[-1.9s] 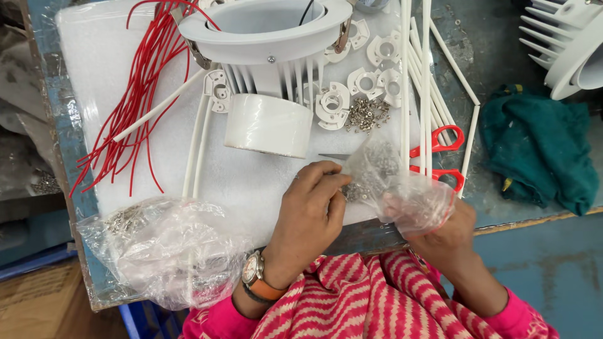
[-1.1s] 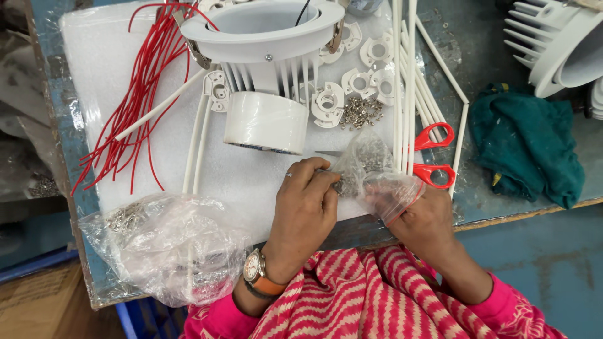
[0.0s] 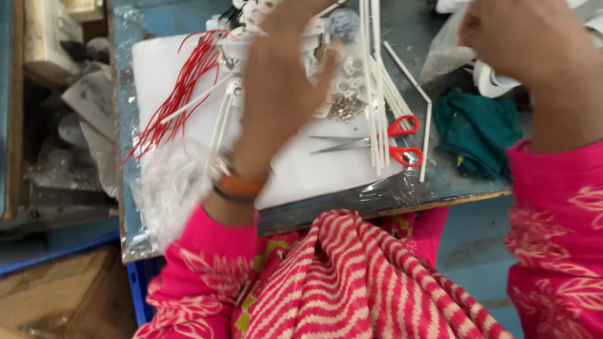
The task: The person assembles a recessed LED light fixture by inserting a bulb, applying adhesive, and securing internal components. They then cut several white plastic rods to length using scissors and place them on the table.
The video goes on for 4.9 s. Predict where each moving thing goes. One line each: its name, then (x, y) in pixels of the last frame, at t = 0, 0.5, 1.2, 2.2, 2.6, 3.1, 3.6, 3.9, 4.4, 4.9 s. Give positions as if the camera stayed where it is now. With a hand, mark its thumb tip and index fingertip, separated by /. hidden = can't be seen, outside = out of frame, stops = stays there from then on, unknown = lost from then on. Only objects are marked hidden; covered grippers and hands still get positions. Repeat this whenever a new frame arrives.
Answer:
white recessed LED light fixture: (273, 55) (285, 42) (283, 122) (276, 124) (233, 113) (233, 113) (233, 113) (233, 113) (233, 113) (259, 110)
small clear zip bag of screws: (447, 49) (442, 27) stops
small metal screw: hidden hidden hidden (323, 140) (285, 124) (269, 118) (258, 114) (253, 112) (256, 110) hidden
left hand: (341, 60)/(325, 12) (282, 55)/(273, 34) (259, 165)/(262, 154) (275, 175)/(277, 156) (294, 143)/(283, 102) (247, 109)/(230, 104) (257, 117)/(249, 112) (252, 125)/(238, 121) (259, 129)/(242, 123) (242, 126)/(254, 119)
right hand: (471, 30)/(482, 31) (348, 96)/(348, 87) (365, 163)/(360, 152) (333, 146)/(353, 103) (305, 133)/(338, 68) outside outside outside outside outside

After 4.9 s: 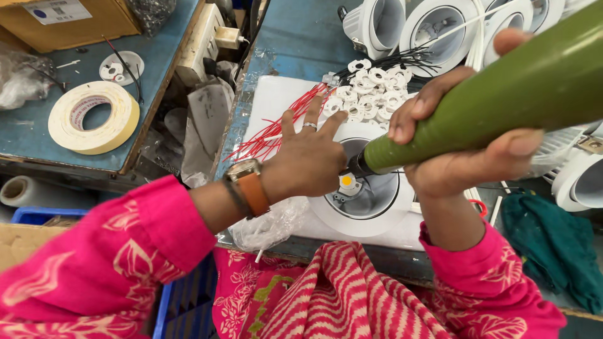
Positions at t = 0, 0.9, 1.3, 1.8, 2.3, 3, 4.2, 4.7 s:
white recessed LED light fixture: (363, 181) (360, 175) (357, 172) (357, 166) (353, 166) (356, 163) (368, 189) (363, 182)
green electric screwdriver: (485, 108) (475, 93) (458, 84) (451, 79) (469, 134) (468, 138) hidden hidden
left hand: (325, 178)/(335, 175) (339, 147)/(349, 113) (338, 149)/(350, 114) (335, 150)/(349, 112) (337, 150)/(353, 113) (339, 150)/(352, 114) (355, 216)/(340, 160) (335, 205)/(335, 152)
right hand: (540, 141)/(497, 49) (456, 146)/(429, 66) (450, 144)/(418, 63) (492, 133)/(423, 87) (574, 171)/(477, 122) (527, 127)/(446, 137) (388, 210)/(383, 185) (477, 253)/(469, 242)

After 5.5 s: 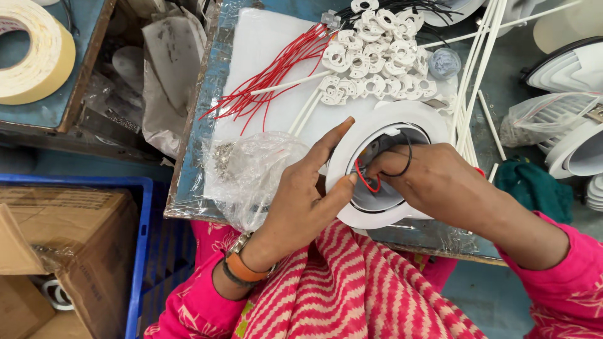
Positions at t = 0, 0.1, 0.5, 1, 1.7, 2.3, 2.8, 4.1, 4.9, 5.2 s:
white recessed LED light fixture: (386, 165) (388, 164) (386, 165) (386, 160) (387, 159) (386, 161) (379, 145) (375, 141) (377, 144) (376, 147)
left hand: (351, 179)/(348, 119) (351, 180)/(347, 118) (351, 180)/(348, 118) (352, 176)/(346, 115) (355, 172)/(348, 112) (353, 172)/(349, 113) (343, 147)/(338, 93) (333, 143)/(326, 91) (334, 150)/(327, 96) (336, 155)/(330, 99)
right hand: (387, 178)/(377, 172) (386, 179)/(377, 172) (380, 181)/(371, 174) (373, 173)/(365, 160) (369, 174)/(363, 158) (370, 186)/(366, 177) (370, 168)/(377, 161) (362, 213)/(363, 218) (381, 278)/(373, 264) (407, 258)/(405, 245)

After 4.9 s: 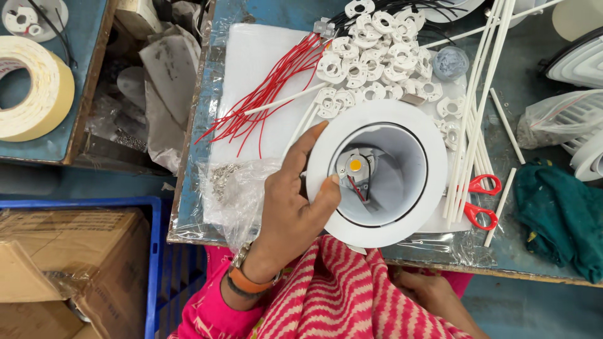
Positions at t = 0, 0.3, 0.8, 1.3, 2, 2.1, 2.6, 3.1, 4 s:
white recessed LED light fixture: (377, 174) (376, 176) (376, 178) (372, 177) (371, 151) (369, 152) (380, 188) stops
left hand: (332, 181)/(321, 125) (334, 186)/(325, 128) (332, 183)/(346, 153) (331, 182)/(339, 151) (317, 157)/(317, 120) (313, 161)/(312, 124) (344, 182)/(352, 161) (344, 187)/(320, 110) (95, 198)/(96, 187)
right hand: (395, 295)/(387, 280) (420, 277)/(418, 262) (375, 242)/(374, 227) (411, 227)/(408, 215) (368, 259)/(372, 234) (363, 240)/(374, 220) (405, 264)/(409, 212) (506, 134)/(496, 134) outside

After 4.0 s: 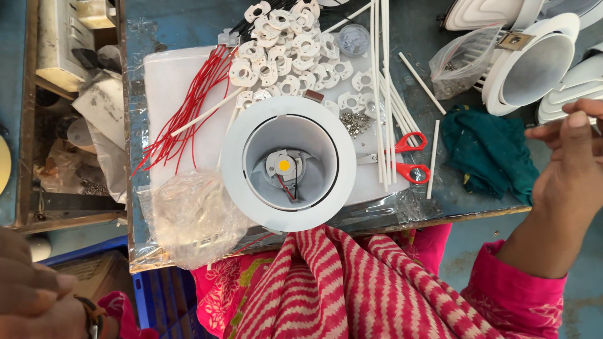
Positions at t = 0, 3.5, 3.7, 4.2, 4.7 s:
large clear bag of black parts: hidden hidden outside outside (308, 3)
left hand: (29, 241)/(32, 232) (175, 161)/(173, 154) (148, 217)/(147, 207) outside outside

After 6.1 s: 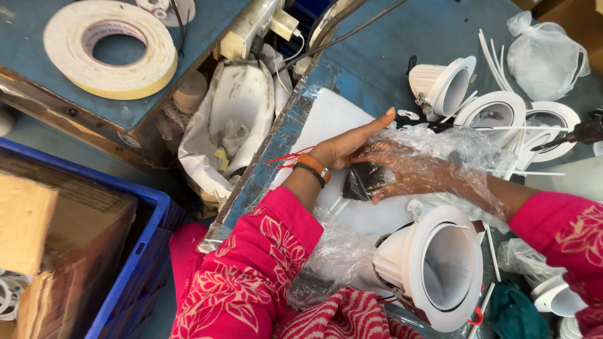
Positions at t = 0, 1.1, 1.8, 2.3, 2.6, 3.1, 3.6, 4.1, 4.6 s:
large clear bag of black parts: (415, 169) (444, 90) (444, 90) (431, 81) (433, 91) stops
small bunch of black parts: hidden hidden hidden (429, 117) (472, 191) (457, 280) (465, 284) hidden hidden
left hand: (389, 113)/(399, 135) (398, 67)/(402, 39) (396, 74)/(408, 58) (394, 71)/(388, 48) (371, 89)/(377, 35) (322, 156)/(319, 104) (287, 187)/(273, 144) (276, 191)/(274, 170) (274, 191)/(275, 177)
right hand: (380, 188)/(366, 174) (401, 69)/(396, 68) (398, 57)/(389, 56) (427, 98)/(417, 96) (471, 174)/(456, 173) (453, 265)/(439, 263) (457, 272)/(443, 268) (395, 261)/(389, 251) (413, 225)/(409, 221)

